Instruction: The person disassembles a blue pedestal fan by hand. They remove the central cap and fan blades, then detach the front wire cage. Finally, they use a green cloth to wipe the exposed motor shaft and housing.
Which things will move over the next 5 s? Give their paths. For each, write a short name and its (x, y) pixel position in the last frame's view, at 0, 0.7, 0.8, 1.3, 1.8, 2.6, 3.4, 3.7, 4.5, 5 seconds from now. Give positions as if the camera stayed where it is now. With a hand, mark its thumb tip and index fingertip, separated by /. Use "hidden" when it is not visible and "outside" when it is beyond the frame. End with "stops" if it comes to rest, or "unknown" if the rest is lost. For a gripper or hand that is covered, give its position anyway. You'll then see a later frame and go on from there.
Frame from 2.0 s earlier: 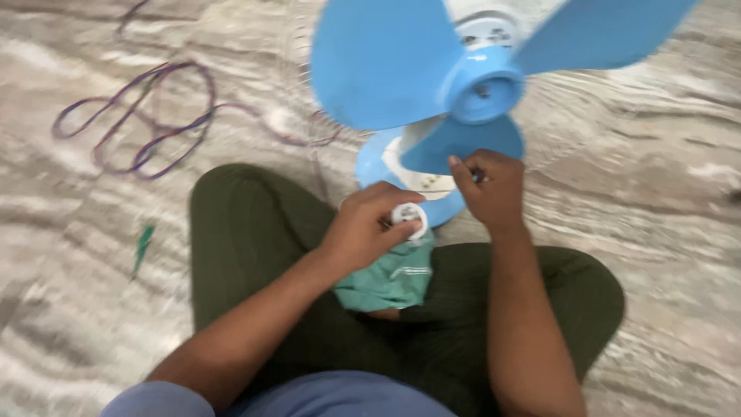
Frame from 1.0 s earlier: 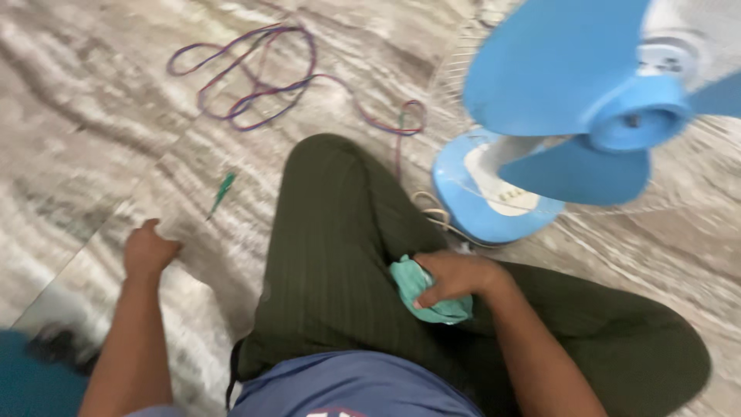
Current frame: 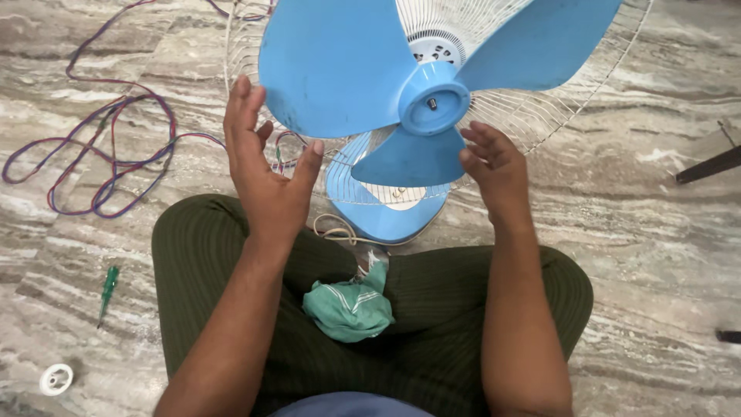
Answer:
blue three-blade fan propeller: (434, 102) (437, 106) (442, 112) (392, 186) outside outside outside (14, 363) stops
white wire fan cage: (434, 58) (434, 58) (434, 58) (434, 58) (434, 58) (434, 58) (434, 58) (434, 58) (413, 31) (421, 32)
left hand: (318, 141)/(257, 88) (302, 141)/(297, 127) (302, 144)/(297, 131) (389, 245)/(366, 159) (10, 268)/outside outside (14, 347)/outside (261, 207)/(223, 164) (300, 111)/(288, 88) (298, 129)/(292, 100)
right hand: (462, 153)/(471, 125) (479, 147)/(475, 136) (482, 155)/(478, 145) (450, 208)/(449, 196) (422, 198)/(417, 184) (221, 318)/(189, 273) (328, 196)/(320, 177) (510, 103)/(554, 83) (547, 105)/(541, 96) (536, 106)/(549, 96)

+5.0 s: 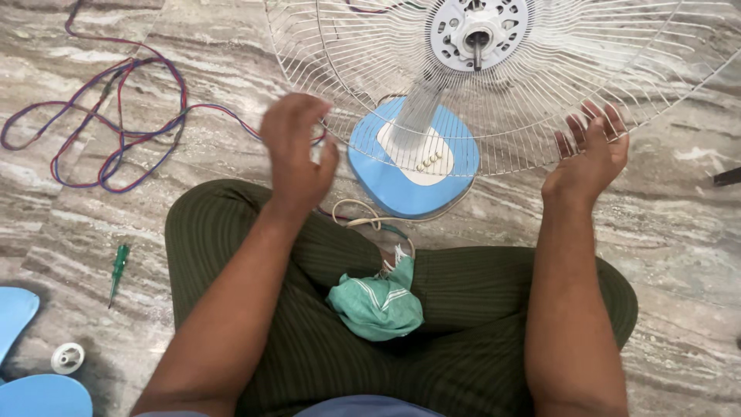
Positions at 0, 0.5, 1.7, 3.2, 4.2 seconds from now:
white wire fan cage: (477, 31) (480, 23) (498, 10) (457, 9) (450, 9)
white star-shaped lock nut: (477, 36) (477, 36) (490, 21) (451, 20) (447, 17)
left hand: (332, 136)/(329, 105) (416, 112)/(410, 45) (474, 36)/(475, 24) (482, 40)/outside (464, 46)/(435, 0)
right hand: (595, 123)/(610, 112) (534, 106)/(569, 77) (440, 98)/(492, 56) (610, 119)/(608, 105) (600, 115)/(600, 100)

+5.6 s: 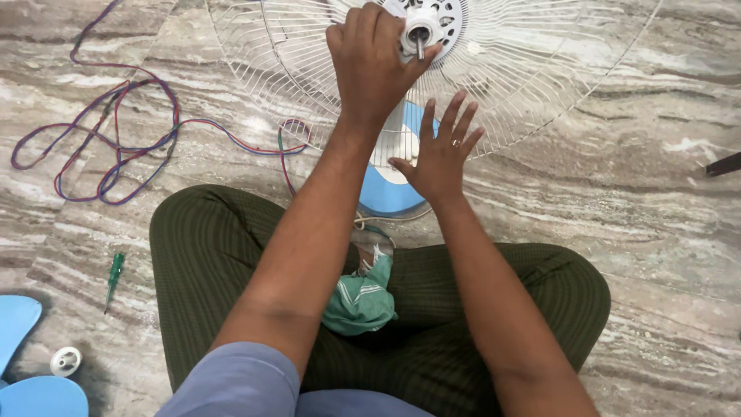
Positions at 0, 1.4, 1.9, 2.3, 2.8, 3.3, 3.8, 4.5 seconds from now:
left hand: (439, 49)/(401, 22) (397, 70)/(396, 42) (394, 79)/(393, 54) (402, 84)/(399, 13) (391, 88)/(392, 64) (393, 83)/(389, 23) (383, 90)/(383, 85) (386, 75)/(394, 32)

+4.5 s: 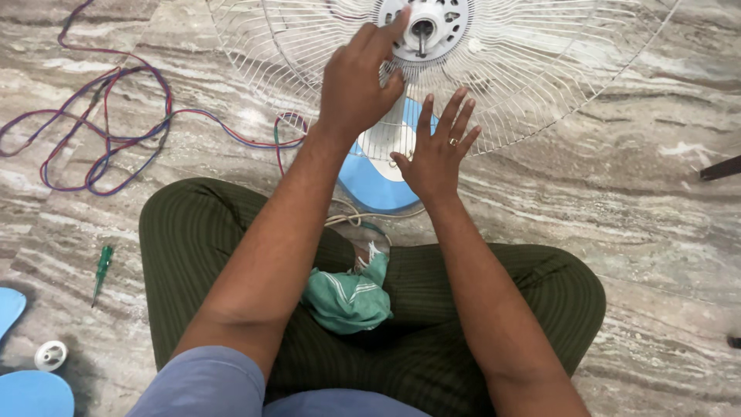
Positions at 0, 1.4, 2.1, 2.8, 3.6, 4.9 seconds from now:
white wire fan cage: (423, 21) (424, 21) (421, 23) (424, 19) (422, 20) (372, 76)
white star-shaped lock nut: (423, 28) (424, 27) (420, 30) (417, 57) (424, 43) (279, 222)
left hand: (388, 71)/(398, 26) (392, 94)/(393, 101) (394, 67)/(396, 17) (416, 88)/(398, 50) (424, 69)/(407, 20) (298, 241)/(283, 199)
right hand: (391, 157)/(431, 95) (389, 140)/(428, 89) (391, 140)/(427, 88) (391, 140)/(421, 89) (391, 141)/(421, 93) (308, 235)/(305, 209)

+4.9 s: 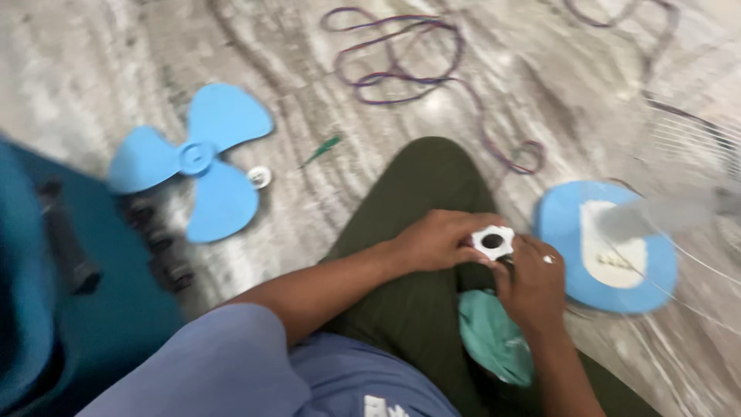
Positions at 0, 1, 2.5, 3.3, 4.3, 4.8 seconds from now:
white wire fan cage: (718, 185) (718, 185) outside outside outside outside
white star-shaped lock nut: (493, 241) (416, 197) (314, 203) stops
left hand: (489, 265)/(504, 222) (415, 215)/(412, 178) (579, 77)/(575, 54) (589, 136)/(623, 120) (571, 135)/(634, 118) (589, 184)/(652, 120)
right hand: (491, 262)/(508, 241) (442, 279)/(459, 231) outside outside outside outside

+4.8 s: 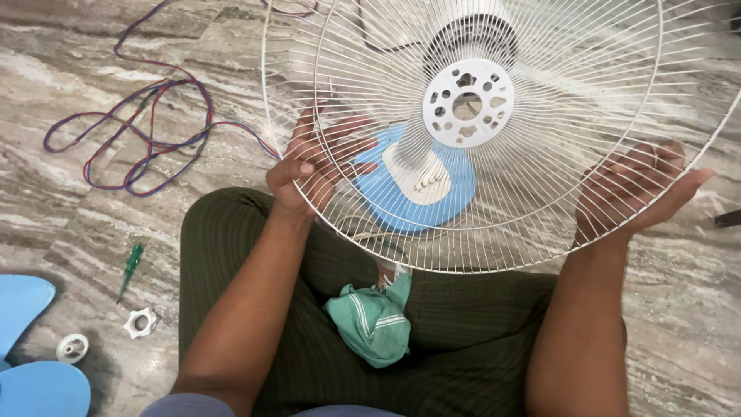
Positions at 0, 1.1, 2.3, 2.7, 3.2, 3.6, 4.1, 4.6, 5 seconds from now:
white wire fan cage: (468, 104) (223, 131) outside outside outside (113, 281) stops
green cloth: (370, 323) (370, 323) (370, 323) (370, 323) (370, 323) (370, 323) (370, 323) (410, 334) (418, 332)
left hand: (306, 171)/(324, 97) (172, 272)/(181, 210) (67, 311)/(40, 320) (81, 317)/(60, 329) (63, 335)/(75, 324) (191, 241)/(178, 231) (416, 116)/(418, 112) (423, 312)/(424, 293) (416, 331)/(433, 323)
right hand: (706, 180)/(651, 161) (377, 227)/(385, 170) (295, 333)/(275, 285) (292, 333)/(271, 288) (273, 351)/(253, 301) (300, 318)/(290, 259) (556, 173)/(566, 150) (504, 224)/(507, 190) (497, 233)/(500, 198)

